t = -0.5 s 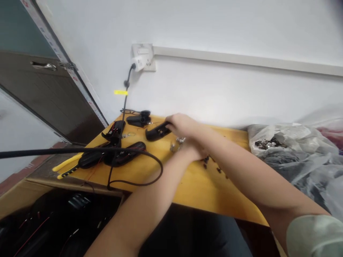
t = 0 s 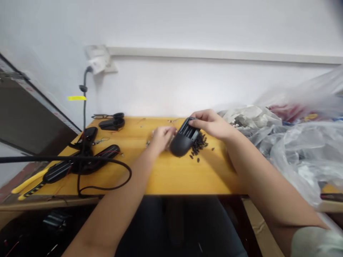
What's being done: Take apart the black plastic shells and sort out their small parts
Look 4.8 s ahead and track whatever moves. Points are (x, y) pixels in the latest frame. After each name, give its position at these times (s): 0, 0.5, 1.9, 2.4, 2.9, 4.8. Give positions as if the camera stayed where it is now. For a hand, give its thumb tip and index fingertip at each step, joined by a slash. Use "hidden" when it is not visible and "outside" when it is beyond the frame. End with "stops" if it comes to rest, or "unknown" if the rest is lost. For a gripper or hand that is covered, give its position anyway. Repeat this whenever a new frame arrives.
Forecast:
black plastic shell: (184, 138) (186, 140) (150, 126) (157, 133) (155, 134) hidden
left hand: (177, 126)/(176, 135) (189, 135)/(188, 136) (150, 114)/(154, 117) (159, 121)/(160, 125) (154, 122)/(154, 131) unknown
right hand: (187, 124)/(189, 128) (188, 121)/(191, 131) (177, 142)/(177, 144) (177, 152)/(182, 153) (180, 143)/(181, 147) (175, 145)/(172, 146)

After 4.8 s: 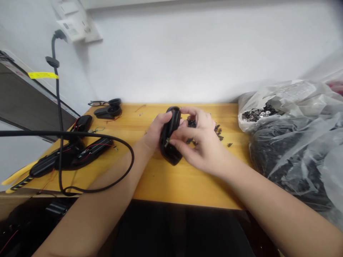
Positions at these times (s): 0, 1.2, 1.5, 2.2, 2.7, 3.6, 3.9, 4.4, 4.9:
black plastic shell: hidden (171, 136) (171, 134) (172, 135) (173, 133) (176, 124) (177, 119) (164, 111) (160, 125)
right hand: (175, 141)/(171, 142) (177, 138)/(175, 142) (178, 137)/(176, 142) (177, 139)/(174, 143) (174, 138)/(178, 136) (179, 134)/(184, 132) (181, 133)/(183, 131) (198, 116)/(200, 126) (186, 140)/(185, 146)

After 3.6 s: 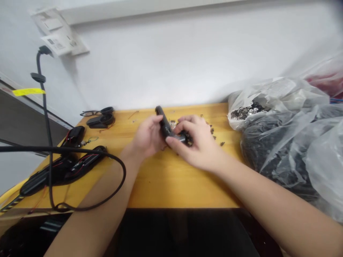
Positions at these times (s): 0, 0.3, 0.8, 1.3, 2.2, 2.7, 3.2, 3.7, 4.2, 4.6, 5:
black plastic shell: (167, 129) (167, 125) (153, 118) (149, 132) (144, 133) (149, 132) (152, 125) (158, 126) (159, 123) (162, 123) (167, 125)
left hand: (164, 114)/(170, 126) (171, 120)/(169, 122) (153, 109)/(156, 115) (139, 131)/(152, 121) (138, 140)/(150, 128) (146, 135)/(154, 125) (153, 122)/(156, 121) (163, 121)/(162, 123) (165, 121)/(162, 124) (169, 122)/(166, 123) (176, 128)/(173, 128)
right hand: (170, 139)/(175, 137) (172, 138)/(174, 136) (188, 120)/(191, 129) (179, 144)/(178, 149) (159, 169)/(152, 150) (164, 160)/(155, 150) (178, 148)/(180, 149) (177, 154)/(176, 156) (180, 134)/(180, 129) (174, 137)/(174, 131) (167, 143)/(178, 139)

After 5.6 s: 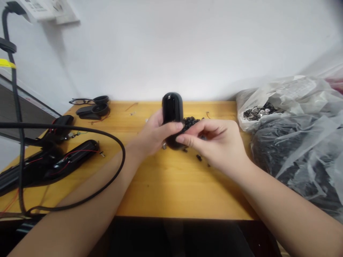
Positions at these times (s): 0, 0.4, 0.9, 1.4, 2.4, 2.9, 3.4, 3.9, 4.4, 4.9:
black plastic shell: (173, 120) (173, 119) (175, 122) (176, 124) (174, 123) (174, 122) (175, 123) (172, 117) (142, 110) (157, 122)
left hand: (185, 124)/(177, 124) (185, 128)/(178, 120) (186, 128)/(180, 122) (188, 126)/(182, 124) (184, 125)/(180, 126) (184, 125)/(181, 125) (179, 125)/(180, 122) (166, 106)/(176, 113) (136, 83)/(150, 102) (159, 105)/(161, 105)
right hand: (176, 138)/(186, 142) (175, 144)/(189, 140) (177, 144)/(185, 141) (183, 140)/(183, 141) (179, 136)/(180, 142) (173, 131)/(188, 143) (178, 141)/(188, 144) (200, 119)/(201, 132) (166, 148)/(171, 150) (175, 132)/(177, 137)

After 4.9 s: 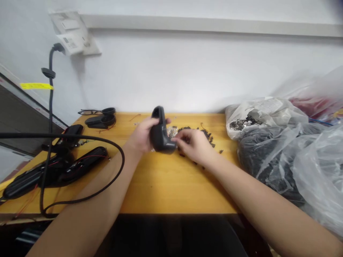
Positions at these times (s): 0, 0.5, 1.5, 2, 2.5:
black plastic shell: (160, 131) (178, 145) (180, 150) (179, 156) (180, 156)
left hand: (163, 118)/(164, 118) (181, 133)/(183, 129) (181, 137)/(186, 134) (176, 135)/(178, 143) (178, 135)/(180, 142)
right hand: (175, 139)/(177, 144) (188, 124)/(187, 118) (182, 131)/(185, 133) (179, 138)/(184, 136) (182, 135)/(187, 139)

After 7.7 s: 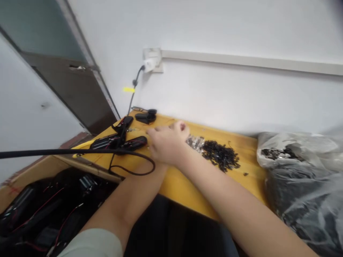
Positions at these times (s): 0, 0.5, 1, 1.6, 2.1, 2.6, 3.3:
black plastic shell: (134, 143) (139, 142) (212, 143) (225, 139) (231, 152) (225, 146) (214, 127)
right hand: (154, 146)/(148, 141) (146, 139)/(143, 138) (228, 146)/(226, 145) (234, 144)/(232, 144) (245, 147)/(247, 145) (238, 145)/(235, 142) (239, 137)/(238, 134)

